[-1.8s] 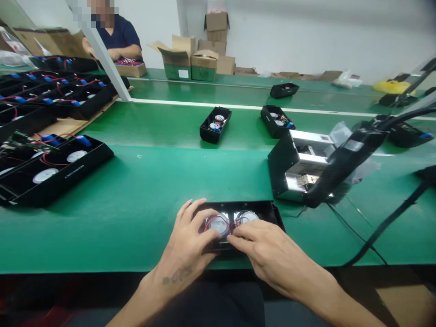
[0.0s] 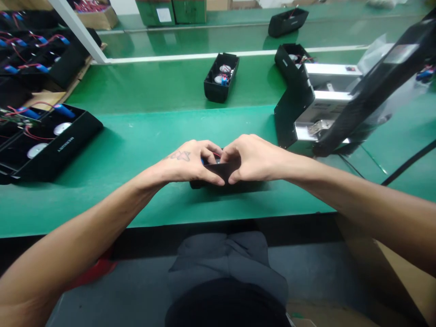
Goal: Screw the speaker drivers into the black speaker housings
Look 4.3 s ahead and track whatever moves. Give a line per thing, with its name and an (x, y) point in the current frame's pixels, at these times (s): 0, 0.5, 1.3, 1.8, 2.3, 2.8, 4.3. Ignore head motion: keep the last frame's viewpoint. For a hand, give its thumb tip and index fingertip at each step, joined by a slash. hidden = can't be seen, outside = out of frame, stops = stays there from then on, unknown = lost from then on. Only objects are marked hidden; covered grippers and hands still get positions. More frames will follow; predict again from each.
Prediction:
black speaker housing with two drivers: (228, 170) (231, 168) (237, 182) (233, 180) (236, 180) (242, 177) (234, 180)
black electric screwdriver: (378, 84) (378, 84) (377, 94) hidden hidden hidden hidden
left hand: (224, 184)/(208, 176) (226, 183)/(209, 173) (218, 194)/(220, 196) (215, 192)/(218, 192) (219, 190)/(221, 190) (223, 188)/(224, 192) (220, 191)/(221, 189)
right hand: (228, 180)/(226, 173) (226, 181)/(229, 173) (355, 117)/(360, 108) outside (435, 44)/outside (432, 78)/outside (362, 111)/outside

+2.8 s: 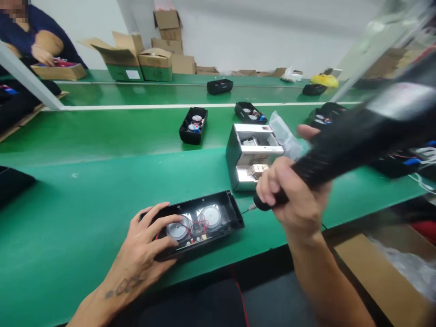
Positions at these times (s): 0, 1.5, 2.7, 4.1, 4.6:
black electric screwdriver: (361, 136) (391, 177) (379, 126) (303, 156) (192, 181)
left hand: (174, 243)/(175, 248) (174, 245)/(175, 243) (183, 243)/(180, 249) (186, 245)/(180, 248) (191, 250)/(187, 244)
right hand: (273, 166)/(295, 132) (244, 186)/(278, 141) (298, 144)/(331, 107) (245, 180)/(261, 150) (160, 208)/(168, 170)

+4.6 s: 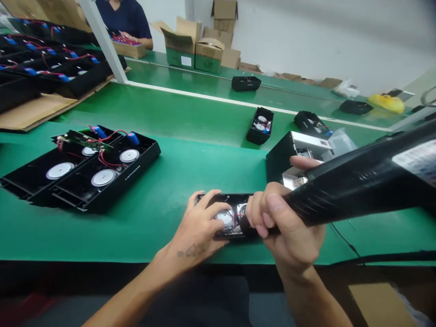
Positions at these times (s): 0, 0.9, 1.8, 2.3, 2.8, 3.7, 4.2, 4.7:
black electric screwdriver: (361, 182) outside outside outside outside outside outside outside
left hand: (228, 237)/(227, 231) (223, 226)/(220, 230) (223, 228)/(218, 229) (223, 228)/(218, 230) (223, 229)/(217, 228) (224, 229)/(219, 229) (223, 229)/(218, 228) (226, 231)/(220, 231)
right hand: (267, 194)/(291, 163) (421, 132)/outside (429, 141)/outside outside (357, 146)/(377, 145) outside (402, 148)/(428, 149) (371, 173)/(394, 160)

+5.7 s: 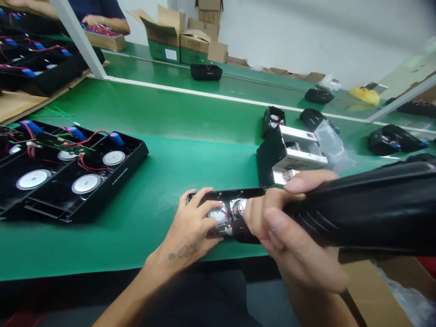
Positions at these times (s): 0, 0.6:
black electric screwdriver: (364, 207) (388, 242)
left hand: (223, 233)/(221, 226) (222, 237)/(228, 237)
right hand: (270, 212)/(290, 189) (346, 235)/(394, 209)

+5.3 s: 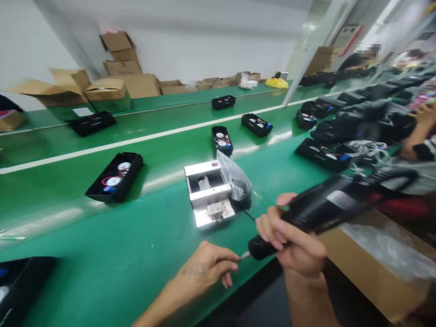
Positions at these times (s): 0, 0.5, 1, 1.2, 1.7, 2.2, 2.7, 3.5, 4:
black speaker housing with two drivers: (24, 286) (24, 286) outside (92, 307) (156, 269) (158, 283) (158, 280) (162, 278) (163, 279)
black electric screwdriver: (317, 209) (260, 211) (223, 212) stops
left hand: (235, 260)/(241, 264) (156, 232)/(156, 215) outside outside outside/(60, 318) (71, 326)/(102, 295) outside/(105, 303) (116, 326)/(120, 303) outside/(120, 305)

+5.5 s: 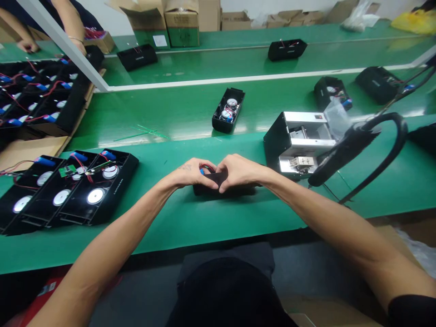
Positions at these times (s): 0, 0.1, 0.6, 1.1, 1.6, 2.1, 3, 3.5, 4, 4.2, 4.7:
black speaker housing with two drivers: (225, 182) (225, 183) (230, 190) (228, 193) (236, 188) (235, 190) (235, 189) (236, 190) (235, 191) (235, 190) (231, 192)
black electric screwdriver: (341, 156) (341, 156) (341, 156) (343, 169) (407, 132) (330, 185) (344, 183) (321, 187) (343, 181) (351, 179) (371, 174)
left hand: (217, 188)/(218, 175) (217, 188)/(218, 175) (216, 205)/(221, 197) (216, 207)/(223, 205) (226, 202)/(228, 202) (228, 204)/(226, 207) (233, 203)/(235, 205) (233, 211)/(233, 202) (228, 204)/(231, 203) (230, 206)/(232, 204) (221, 208)/(228, 201)
right hand: (220, 193)/(222, 184) (219, 193)/(221, 184) (252, 188)/(252, 175) (317, 164)/(328, 158) (342, 133)/(357, 128) (260, 191)/(275, 172) (267, 185)/(282, 168) (248, 189)/(260, 172) unknown

